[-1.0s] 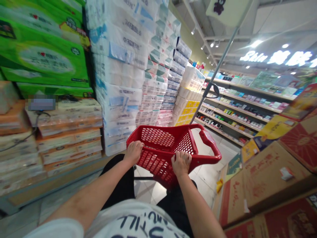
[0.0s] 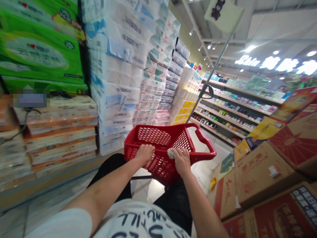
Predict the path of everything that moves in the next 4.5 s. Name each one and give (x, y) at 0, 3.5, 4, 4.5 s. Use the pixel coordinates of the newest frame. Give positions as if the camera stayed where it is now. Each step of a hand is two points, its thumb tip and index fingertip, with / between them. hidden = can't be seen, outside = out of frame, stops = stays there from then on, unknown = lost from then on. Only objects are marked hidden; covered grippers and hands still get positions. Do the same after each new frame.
small red shopping cart: (164, 147) (166, 154) (170, 155) (172, 156)
left hand: (154, 151)/(153, 151) (150, 157)/(150, 146) (152, 159)/(153, 147) (156, 166)/(155, 151)

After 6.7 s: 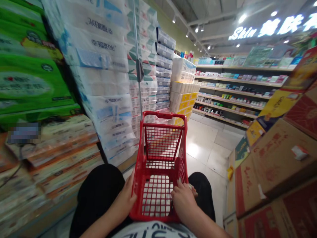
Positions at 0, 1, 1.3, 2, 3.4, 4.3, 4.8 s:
small red shopping cart: (159, 168) (163, 158) (164, 153) (161, 143) (164, 145) stops
crumpled whitish cleaning cloth: (190, 188) hidden hidden (171, 122) (170, 120) (163, 121) (159, 121)
left hand: (136, 190)/(136, 169) (159, 147)/(161, 141) (157, 136)/(158, 131) (153, 128)/(151, 121) (158, 129)/(158, 127) unknown

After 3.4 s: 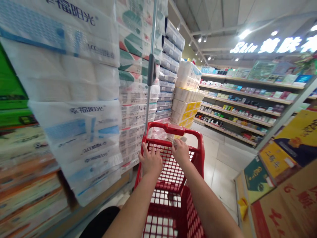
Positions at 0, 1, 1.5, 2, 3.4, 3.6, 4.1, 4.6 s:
crumpled whitish cleaning cloth: (177, 141) (167, 142) (161, 142) (164, 139) (168, 139) (170, 140) (174, 143) (188, 142)
right hand: (174, 145)/(173, 140) (158, 152)/(153, 143) unknown

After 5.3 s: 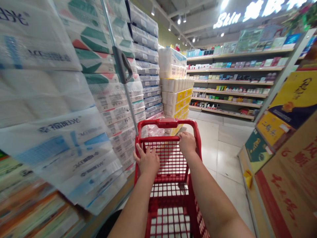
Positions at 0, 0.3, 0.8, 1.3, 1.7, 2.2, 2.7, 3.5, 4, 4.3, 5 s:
crumpled whitish cleaning cloth: (182, 133) (182, 131) (182, 132) (164, 135) (164, 133) (157, 139) (156, 140) (159, 144) (161, 143) (154, 138) (160, 140)
left hand: (156, 155)/(155, 148) (156, 155)/(155, 149) (157, 155)/(156, 149) (157, 153)/(154, 141) (168, 149)/(169, 136) (155, 143)/(154, 135) (156, 144)/(156, 136) (162, 148)/(158, 139) (160, 146)/(155, 136) (153, 144)/(150, 132) (154, 148)/(154, 137)
right hand: (182, 135)/(180, 136) (183, 136)/(181, 136) (182, 138)/(177, 134) (165, 140)/(163, 130) (172, 130)/(173, 123) (171, 137)/(169, 138) (169, 139)/(168, 138) (168, 142)/(169, 140) (166, 140)/(167, 135) (157, 148)/(152, 138) (164, 142)/(160, 135)

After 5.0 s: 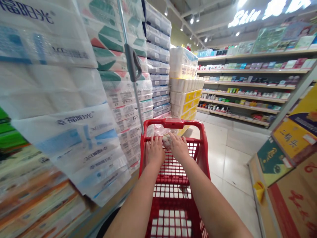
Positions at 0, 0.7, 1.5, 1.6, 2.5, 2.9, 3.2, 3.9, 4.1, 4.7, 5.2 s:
crumpled whitish cleaning cloth: (167, 140) (173, 140) (185, 140) (184, 138) (189, 134) (190, 134) (189, 134) (189, 135) (182, 137) (179, 135) (167, 135)
left hand: (160, 148)/(161, 137) (162, 149)/(160, 137) (162, 148)/(161, 137) (162, 148)/(161, 137) (162, 148)/(160, 137) (162, 148)/(160, 137) (162, 148)/(161, 137) (162, 148)/(161, 137) (162, 148)/(161, 137) (162, 148)/(161, 137) (172, 149)/(172, 136)
right hand: (171, 142)/(168, 135) (175, 142)/(173, 138) (185, 138)/(183, 135) (186, 138)/(183, 135) (189, 138)/(186, 135) (190, 137)/(187, 136) (190, 137)/(187, 134) (186, 138)/(183, 135) (179, 140)/(177, 137) (175, 140)/(173, 136) (172, 137)/(172, 128)

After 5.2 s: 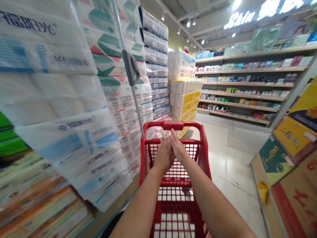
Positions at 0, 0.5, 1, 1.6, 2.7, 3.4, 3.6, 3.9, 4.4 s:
crumpled whitish cleaning cloth: (167, 137) (162, 138) (155, 139) (153, 138) (166, 139) (178, 138) (178, 137) (188, 138) (187, 137)
left hand: (172, 151)/(172, 137) (168, 147)/(166, 138) (165, 145)/(161, 139) (167, 145)/(163, 138) (167, 148)/(170, 141) (162, 150)/(163, 139) stops
right hand: (172, 138)/(171, 129) (175, 143)/(171, 140) (174, 144)/(170, 140) (174, 144)/(170, 140) (169, 141)/(165, 137) (173, 143)/(172, 140) (178, 142)/(175, 139) (187, 143)/(183, 138) (188, 141)/(185, 138)

